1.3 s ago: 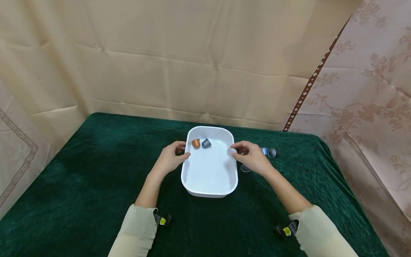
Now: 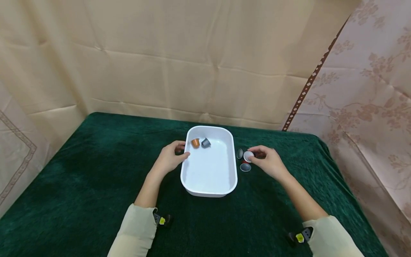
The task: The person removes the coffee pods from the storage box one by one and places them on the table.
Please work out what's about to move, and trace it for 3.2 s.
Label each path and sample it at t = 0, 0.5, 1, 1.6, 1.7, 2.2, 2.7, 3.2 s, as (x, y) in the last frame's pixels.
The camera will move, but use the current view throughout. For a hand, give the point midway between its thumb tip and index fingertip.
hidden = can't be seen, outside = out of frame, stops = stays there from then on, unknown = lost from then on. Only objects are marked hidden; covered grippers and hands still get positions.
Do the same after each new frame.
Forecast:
reddish coffee pod with foil lid: (249, 156) (253, 158) (254, 160) (257, 161) (257, 161) (256, 162) stops
right hand: (249, 154) (254, 156) (255, 158) stops

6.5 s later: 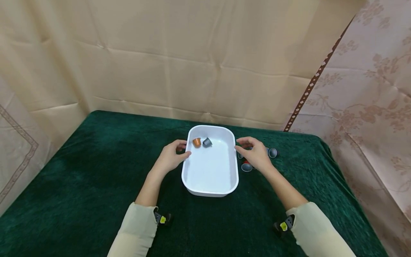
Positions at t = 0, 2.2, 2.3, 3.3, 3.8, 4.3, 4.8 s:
right hand: (237, 144) (210, 142) (210, 142) (207, 139) stops

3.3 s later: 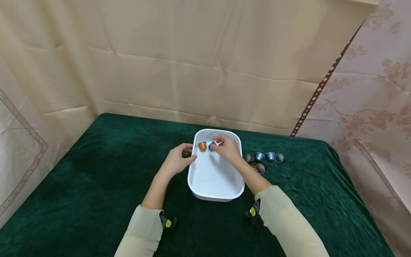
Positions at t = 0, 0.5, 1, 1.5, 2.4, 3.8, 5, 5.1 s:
blue-gray coffee pod: (212, 146) (212, 146) (212, 146) (212, 145) (211, 144) (219, 147) (230, 149) (231, 149)
right hand: (213, 143) (213, 143) (213, 143) (212, 145) (210, 145) (217, 148) (228, 150) (229, 150)

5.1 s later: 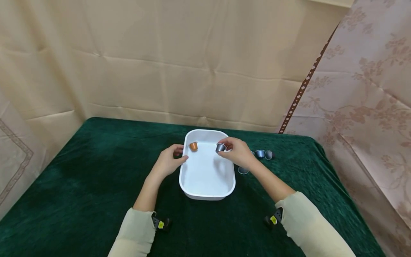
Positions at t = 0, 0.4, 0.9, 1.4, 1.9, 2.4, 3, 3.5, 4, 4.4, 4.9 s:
blue-gray coffee pod: (220, 148) (227, 148) (237, 149) (244, 150) (249, 151) (252, 154) (257, 157) (261, 159) stops
right hand: (219, 149) (226, 148) (236, 149) (243, 150) (247, 151) (251, 154) (256, 156) (261, 158) (264, 161) stops

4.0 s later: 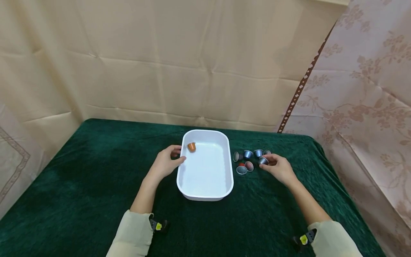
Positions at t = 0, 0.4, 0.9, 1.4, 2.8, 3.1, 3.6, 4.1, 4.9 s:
right hand: (262, 161) (262, 162) (260, 162) (260, 162) (254, 150) (252, 148) (243, 145) (233, 142) (218, 141)

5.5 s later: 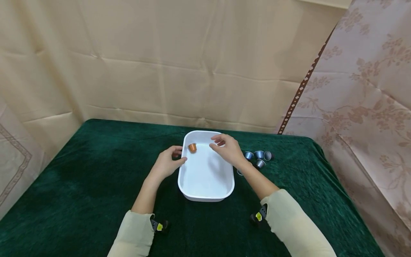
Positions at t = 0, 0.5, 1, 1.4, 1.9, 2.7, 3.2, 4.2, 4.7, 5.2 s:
right hand: (212, 142) (205, 145) (200, 145) (198, 144) (196, 144) (194, 144) (193, 145) (192, 148) (193, 149) (195, 150)

